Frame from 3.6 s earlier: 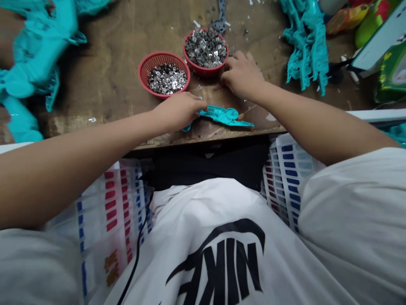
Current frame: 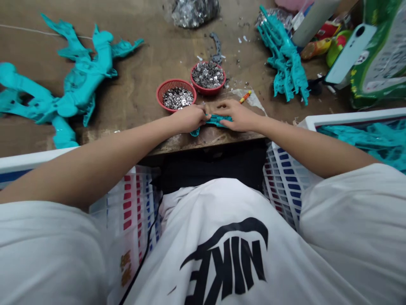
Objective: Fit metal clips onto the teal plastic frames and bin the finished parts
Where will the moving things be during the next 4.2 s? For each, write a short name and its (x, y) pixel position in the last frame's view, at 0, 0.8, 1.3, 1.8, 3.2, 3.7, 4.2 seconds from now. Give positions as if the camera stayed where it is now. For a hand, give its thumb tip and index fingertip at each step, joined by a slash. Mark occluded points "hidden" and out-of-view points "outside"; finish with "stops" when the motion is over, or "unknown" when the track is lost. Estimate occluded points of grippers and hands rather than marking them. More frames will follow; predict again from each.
teal plastic frame: (211, 121) (285, 12) (309, 37) (309, 37) hidden hidden hidden
teal plastic frame: (86, 78) (114, 52) (137, 32) (195, 134) stops
right hand: (218, 126)/(209, 117) (283, 47)/(281, 53) (234, 56)/outside (215, 88)/(210, 86) (210, 59)/(212, 63) (215, 64)/(209, 63) (212, 94)/(211, 88)

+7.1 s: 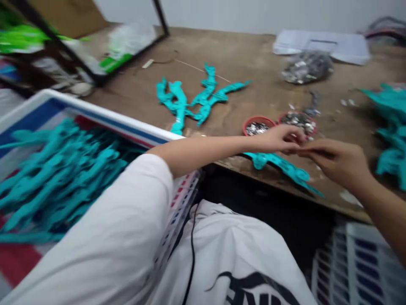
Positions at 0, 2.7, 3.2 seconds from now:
left hand: (302, 152)/(304, 149) (267, 159)/(272, 159) (268, 160)/(272, 161)
right hand: (295, 146)/(294, 156) (298, 160)/(292, 159) (285, 148)/(284, 142)

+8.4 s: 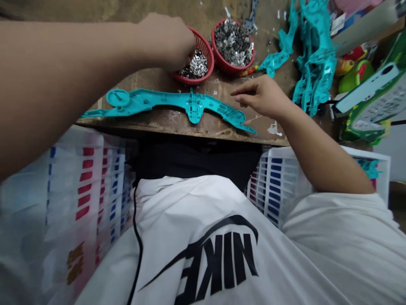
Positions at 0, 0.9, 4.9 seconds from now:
teal plastic frame: (194, 104) (194, 104) (215, 108)
left hand: (185, 60)/(180, 55) (215, 52)/(211, 57) (210, 102)/(215, 112)
right hand: (226, 103)/(231, 98) (214, 111)/(218, 106) unknown

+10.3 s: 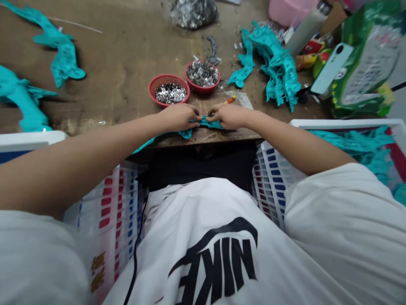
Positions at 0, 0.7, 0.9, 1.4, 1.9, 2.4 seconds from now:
teal plastic frame: (200, 124) (240, 16) (251, 29) (273, 56) stops
teal plastic frame: (61, 48) (61, 48) (61, 48) (96, 32) outside (207, 124)
left hand: (197, 123)/(199, 122) outside unknown
right hand: (218, 122)/(205, 123) (254, 68)/(254, 43) unknown

